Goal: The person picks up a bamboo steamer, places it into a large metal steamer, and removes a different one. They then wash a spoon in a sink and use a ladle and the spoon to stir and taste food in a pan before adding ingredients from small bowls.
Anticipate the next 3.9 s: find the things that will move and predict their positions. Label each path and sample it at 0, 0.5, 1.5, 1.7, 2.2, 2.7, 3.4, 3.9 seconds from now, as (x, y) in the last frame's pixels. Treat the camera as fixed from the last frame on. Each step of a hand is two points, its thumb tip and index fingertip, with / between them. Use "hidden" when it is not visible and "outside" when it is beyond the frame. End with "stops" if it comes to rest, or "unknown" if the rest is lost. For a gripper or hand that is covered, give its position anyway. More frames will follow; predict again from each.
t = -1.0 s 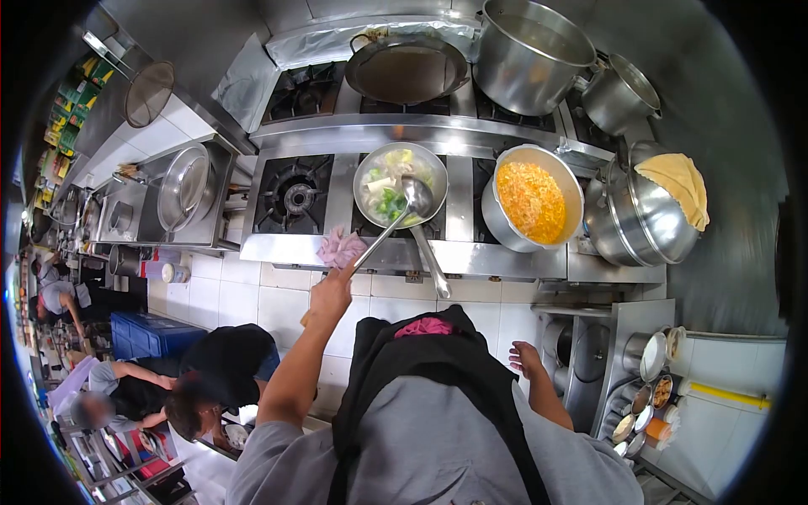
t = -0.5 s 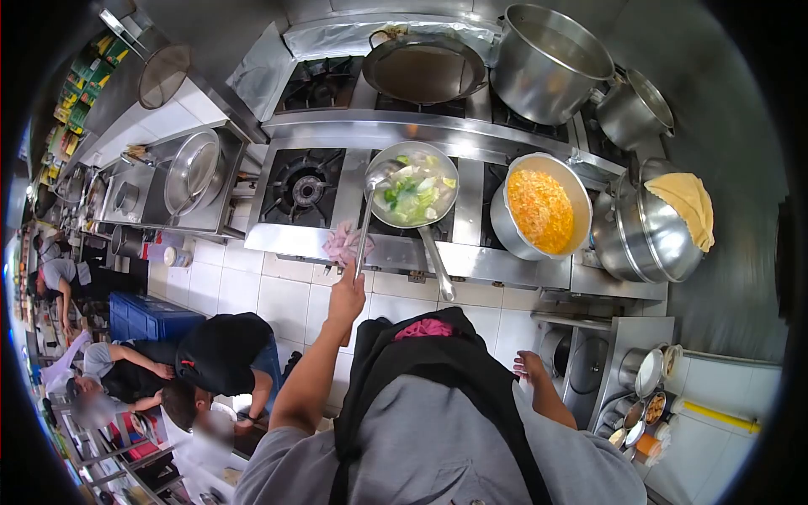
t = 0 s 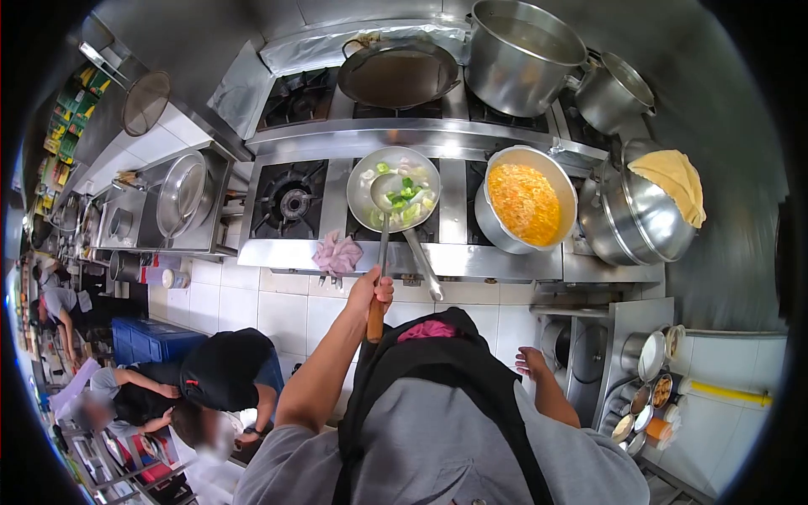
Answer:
metal ladle with wooden handle: (384, 246) (384, 248) (396, 239) (394, 240) (392, 242) (390, 248) (362, 274) (360, 249)
small metal spoon: hidden hidden (648, 448) (650, 447) (653, 427) (654, 424) (456, 198) (668, 337)
left hand: (379, 266)/(384, 269) (382, 282)/(379, 264) (388, 259)/(385, 271) (389, 254)/(385, 267) (390, 255)/(385, 264) (384, 266)/(387, 270) (369, 296)/(360, 280) (366, 279)/(363, 263)
right hand: (523, 349)/(519, 349) (543, 387)/(539, 386) (633, 465)/(635, 464) (647, 456)/(647, 455) (655, 438)/(651, 437) (657, 434)/(653, 434) (474, 203)/(473, 200) (679, 360)/(676, 356)

